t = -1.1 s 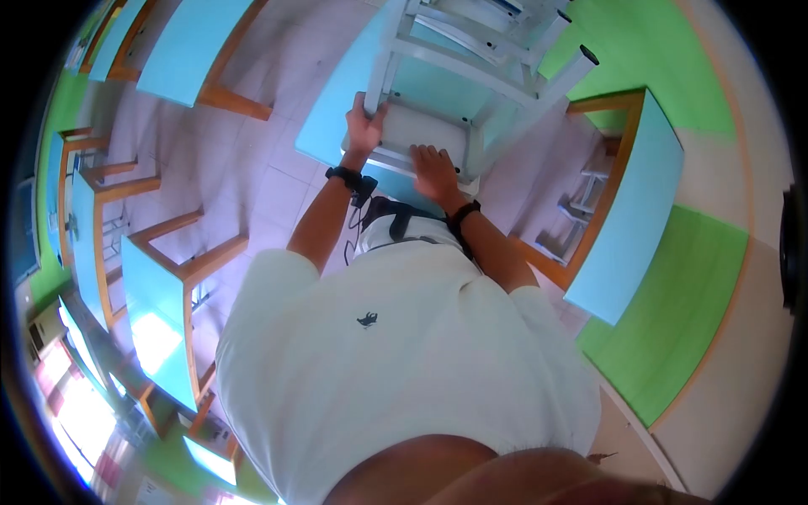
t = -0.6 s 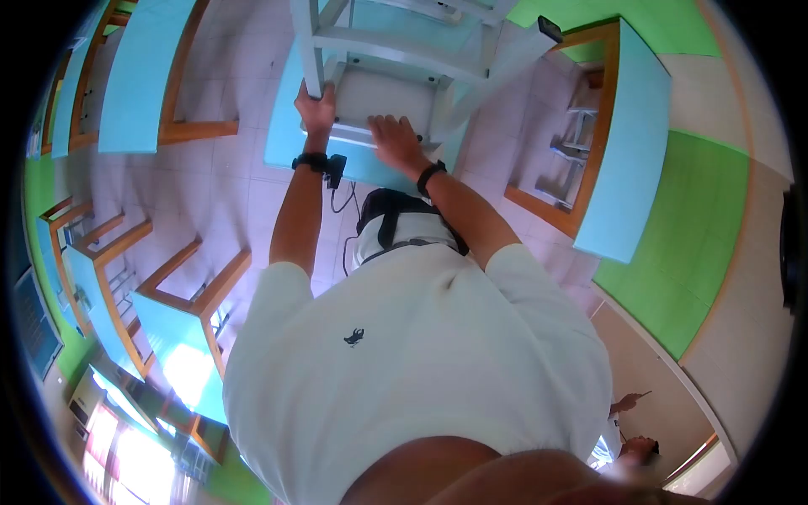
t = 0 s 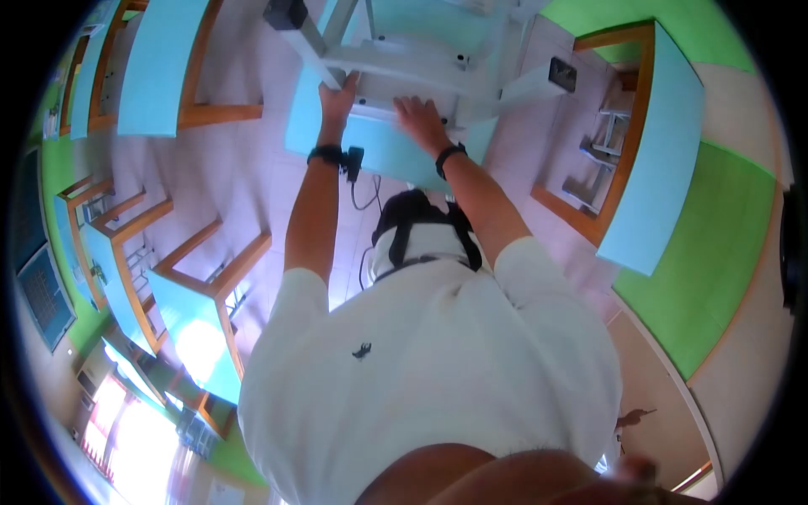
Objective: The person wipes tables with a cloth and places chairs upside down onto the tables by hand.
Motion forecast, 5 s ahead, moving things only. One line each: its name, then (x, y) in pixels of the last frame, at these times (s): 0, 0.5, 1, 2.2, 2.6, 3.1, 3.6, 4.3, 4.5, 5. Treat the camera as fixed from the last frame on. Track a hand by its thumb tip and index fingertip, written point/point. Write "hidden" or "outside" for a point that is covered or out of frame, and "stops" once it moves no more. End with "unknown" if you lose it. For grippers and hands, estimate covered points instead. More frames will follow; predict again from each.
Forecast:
gray metal stool with blue seat: (410, 73) (407, 58) (406, 67) (458, 72) stops
left hand: (355, 73)/(350, 72) (349, 72)/(345, 66) (346, 76)/(341, 79) (560, 199)/(555, 196) (620, 257)/(623, 253) (645, 274)/(648, 269) (660, 256)/(662, 248) (684, 216)/(684, 208) (693, 198)/(694, 187) (689, 181)/(694, 169)
right hand: (396, 127)/(399, 101) (396, 112)/(393, 90) (401, 111)/(399, 102) (679, 413)/(681, 422) (684, 410)/(685, 416) (717, 383)/(719, 386) (733, 351)/(735, 352) (761, 283)/(762, 282) (733, 228)/(733, 226) (662, 157)/(655, 157)

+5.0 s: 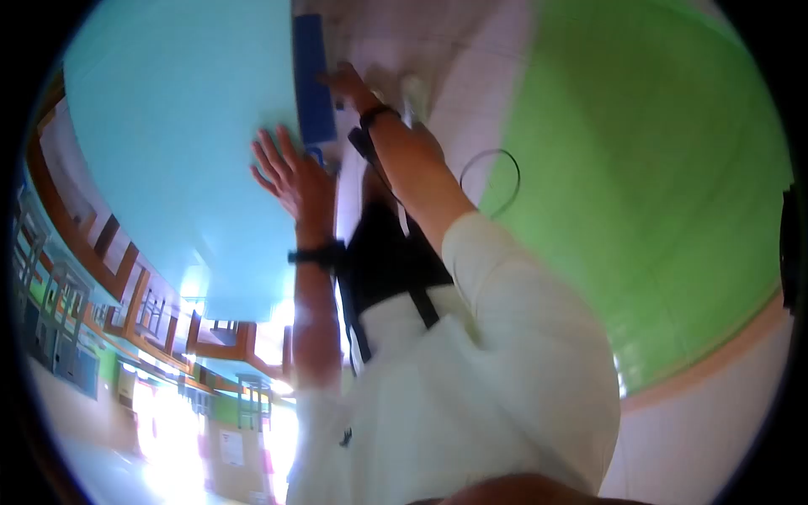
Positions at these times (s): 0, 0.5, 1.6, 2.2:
gray metal stool with blue seat: (314, 78) (319, 92) (489, 117) (479, 100)
left hand: (304, 154)/(280, 129) (303, 170)/(285, 147) (427, 142)/(409, 95) (528, 328)/(496, 296)
right hand: (314, 82)/(336, 71) (314, 77)/(317, 77) (505, 277)/(517, 240) (491, 324)/(490, 306)

